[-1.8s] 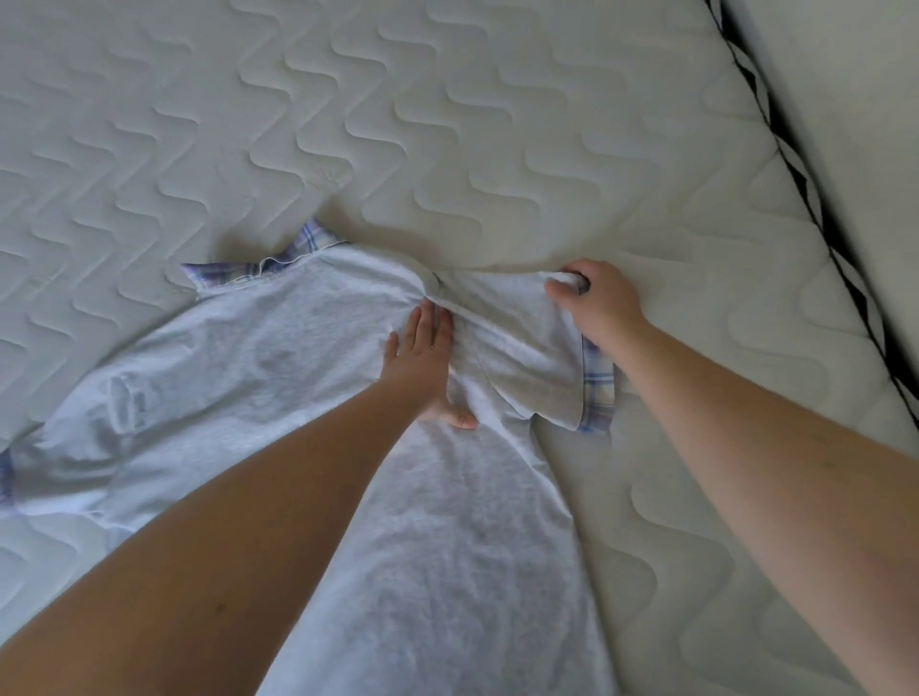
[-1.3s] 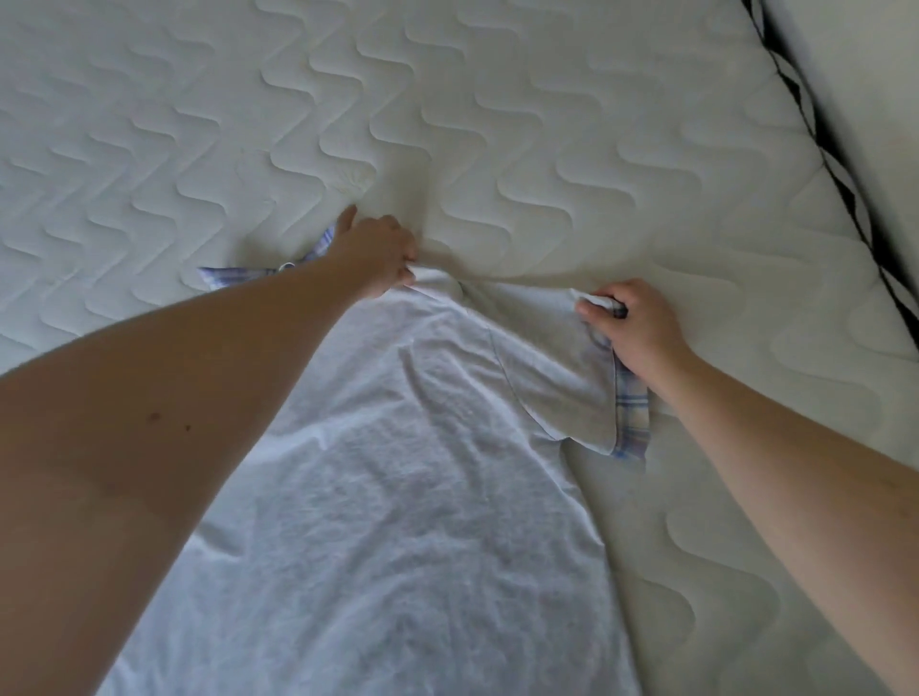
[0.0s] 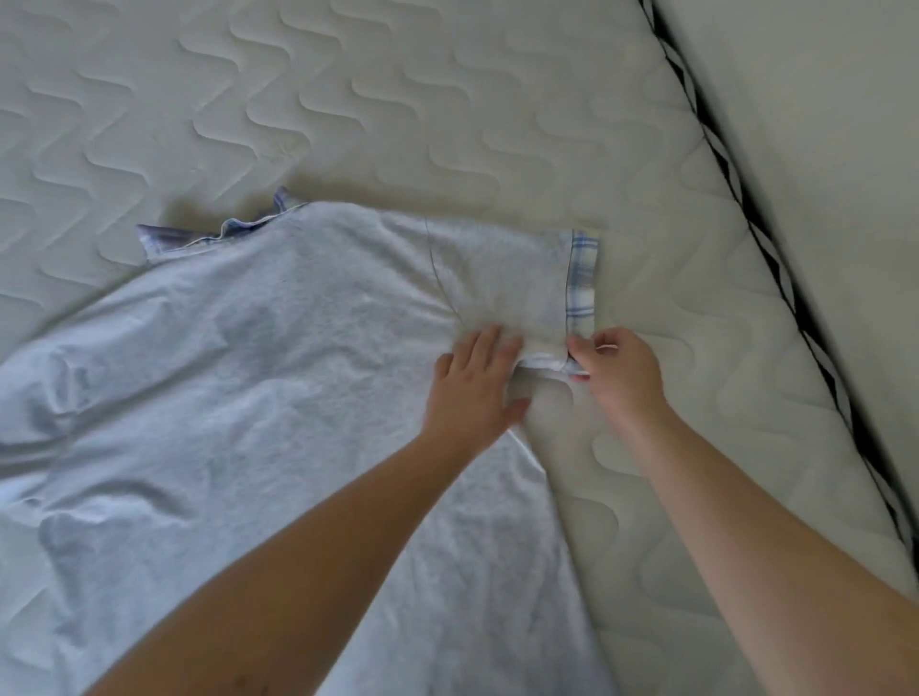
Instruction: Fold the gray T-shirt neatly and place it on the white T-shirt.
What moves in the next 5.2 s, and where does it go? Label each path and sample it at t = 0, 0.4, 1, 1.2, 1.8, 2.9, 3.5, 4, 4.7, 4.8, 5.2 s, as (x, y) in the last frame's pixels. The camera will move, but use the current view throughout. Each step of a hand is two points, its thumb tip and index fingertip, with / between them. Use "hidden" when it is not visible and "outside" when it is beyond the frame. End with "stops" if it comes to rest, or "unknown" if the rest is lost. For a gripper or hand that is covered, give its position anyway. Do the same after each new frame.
gray T-shirt with plaid collar and cuffs: (294, 466) (304, 467) (310, 469) (313, 453) (304, 453) (316, 502) (316, 511) (316, 511) (285, 494) stops
left hand: (523, 402)/(511, 342) (503, 396)/(492, 344) (428, 578)/(426, 522) (377, 680)/(380, 614) outside outside outside outside outside outside outside
right hand: (570, 335)/(584, 348) (569, 379)/(603, 351) (546, 562)/(565, 580) (565, 650)/(581, 657) outside outside (443, 634)/(463, 620) (209, 507)/(211, 493) (46, 373)/(51, 354) (45, 362)/(59, 354) (45, 361)/(56, 349)

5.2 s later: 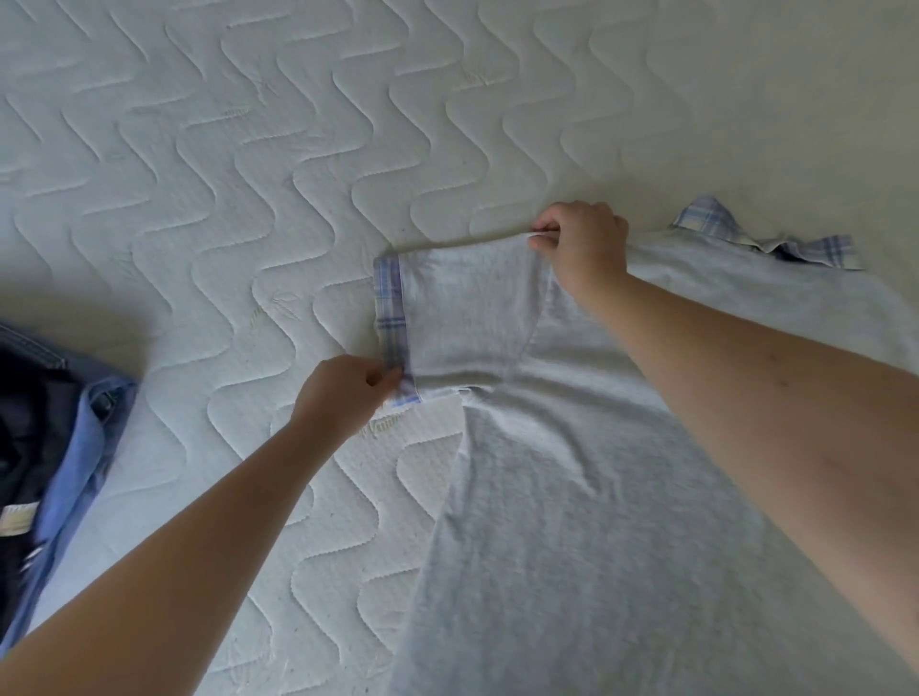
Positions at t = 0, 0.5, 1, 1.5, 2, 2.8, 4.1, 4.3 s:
gray T-shirt with plaid collar and cuffs: (704, 488) (699, 485) (706, 506) (708, 505) (712, 495) (715, 496) (740, 512) (756, 525)
left hand: (392, 365)/(367, 400) (420, 302)/(418, 308) (572, 328)/(569, 328) (735, 415)/(727, 405) (628, 262)/(657, 251) (628, 250)/(604, 231) (568, 428)/(546, 452) (552, 537)/(516, 521)
right hand: (536, 231)/(539, 222) (553, 229)/(544, 222) (609, 282)/(575, 292) (757, 312)/(678, 333) (694, 356)/(680, 339) (744, 359)/(761, 381) (729, 446)/(758, 452) (719, 478)/(725, 489)

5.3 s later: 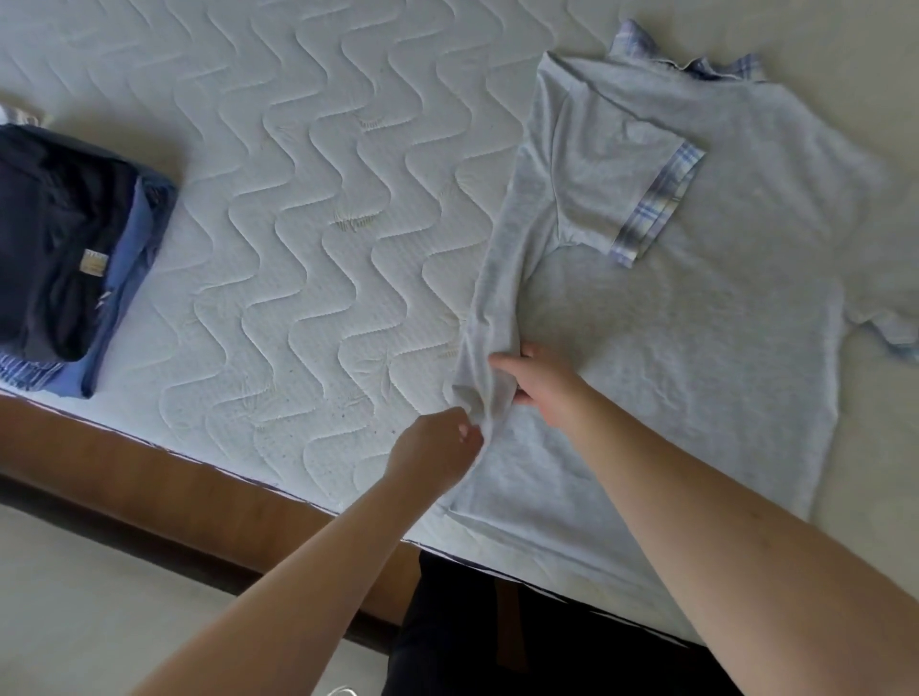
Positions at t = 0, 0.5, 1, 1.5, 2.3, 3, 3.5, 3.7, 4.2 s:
gray T-shirt with plaid collar and cuffs: (661, 309) (657, 306) (652, 315) (653, 317) (661, 302) (665, 292) (662, 284) (661, 294) (656, 305)
left hand: (475, 425)/(468, 433) (417, 469)/(431, 456) (423, 508)/(424, 462) (414, 515)/(407, 520) (465, 380)/(464, 353) (513, 329)/(505, 284) (520, 349)/(519, 294) (527, 344)/(529, 309) (586, 253)/(575, 202)
right hand: (487, 354)/(494, 352) (453, 434)/(453, 438) (449, 453)/(441, 448) (476, 517)/(486, 522) (551, 313)/(549, 307) (561, 235)/(569, 246) (550, 245)/(555, 259) (579, 234)/(576, 243) (644, 191)/(631, 210)

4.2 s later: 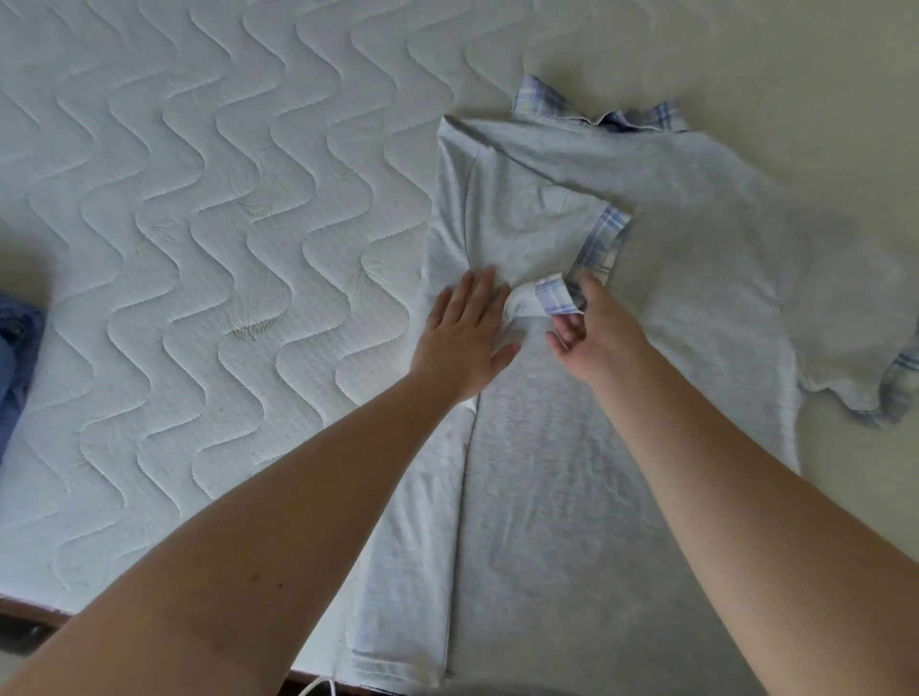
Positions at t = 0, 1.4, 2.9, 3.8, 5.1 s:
gray T-shirt with plaid collar and cuffs: (596, 395) (598, 373) stops
left hand: (514, 340)/(497, 282) (463, 133)/(457, 95) (451, 285)/(427, 266) (438, 204)/(425, 178) (485, 176)/(482, 131)
right hand: (568, 269)/(558, 288) (575, 286)/(603, 287) (539, 345)/(550, 310) (480, 310)/(490, 261) (508, 359)/(522, 314)

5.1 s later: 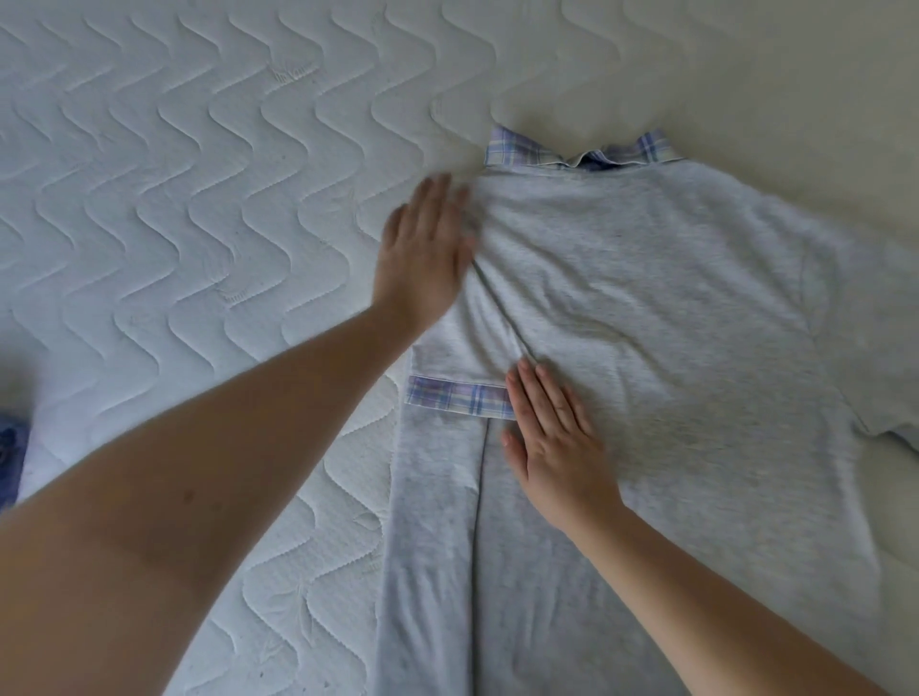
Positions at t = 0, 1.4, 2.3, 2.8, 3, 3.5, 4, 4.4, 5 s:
gray T-shirt with plaid collar and cuffs: (610, 438) (610, 438) (609, 439) (605, 447) (606, 442) (604, 436) (669, 432) (605, 436) (566, 443)
left hand: (461, 236)/(453, 189) (775, 297)/(795, 255) (741, 207)/(784, 191) (706, 165)/(701, 164) (697, 164)/(695, 151) (773, 259)/(791, 212) (755, 240)/(760, 199) (711, 202)/(727, 265) (648, 276)/(619, 292)
right hand: (509, 428)/(519, 376) outside (860, 228)/(877, 192) (789, 202)/(815, 208) (803, 204)/(837, 208) outside outside (698, 299)/(707, 267) (639, 466)/(681, 369)

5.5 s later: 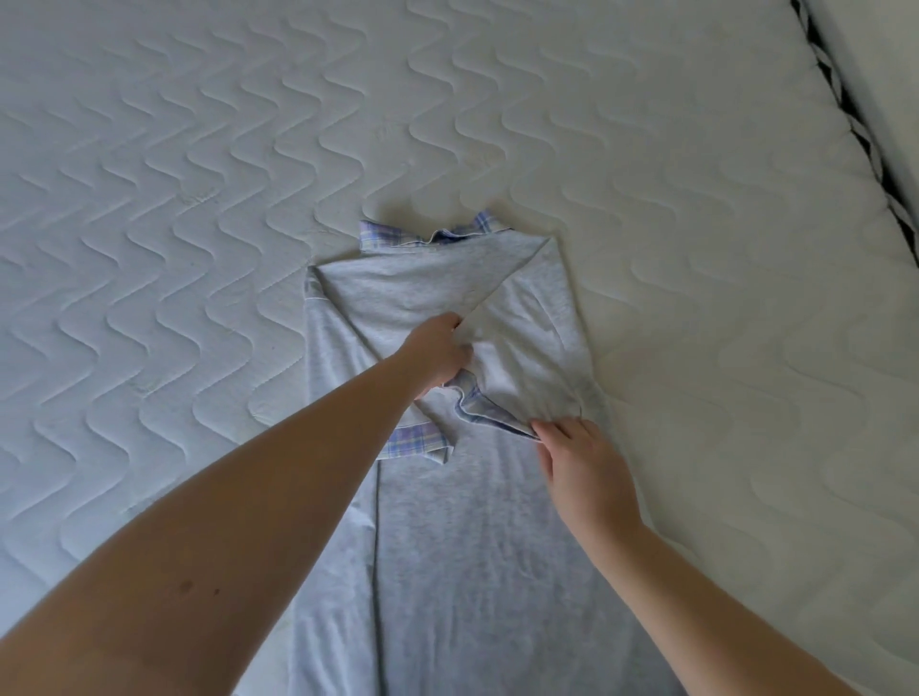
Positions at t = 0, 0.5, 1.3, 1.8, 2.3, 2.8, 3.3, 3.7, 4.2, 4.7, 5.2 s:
gray T-shirt with plaid collar and cuffs: (459, 466) (451, 470) (463, 472) (463, 477) (464, 468) (469, 471) (470, 476) (470, 503) (467, 525) (464, 529) (464, 520)
left hand: (464, 344)/(471, 333) (463, 350)/(454, 338) (544, 258)/(533, 253) (559, 253)/(551, 245) (553, 242)/(554, 224) (583, 437)/(555, 462) (650, 546)/(644, 536) (672, 667)/(671, 654) outside outside outside
right hand: (547, 451)/(543, 436) (516, 462)/(511, 448) (536, 491)/(548, 421) (551, 475)/(569, 425) (578, 473)/(582, 431) (633, 582)/(650, 514) outside/(716, 679) outside outside outside outside

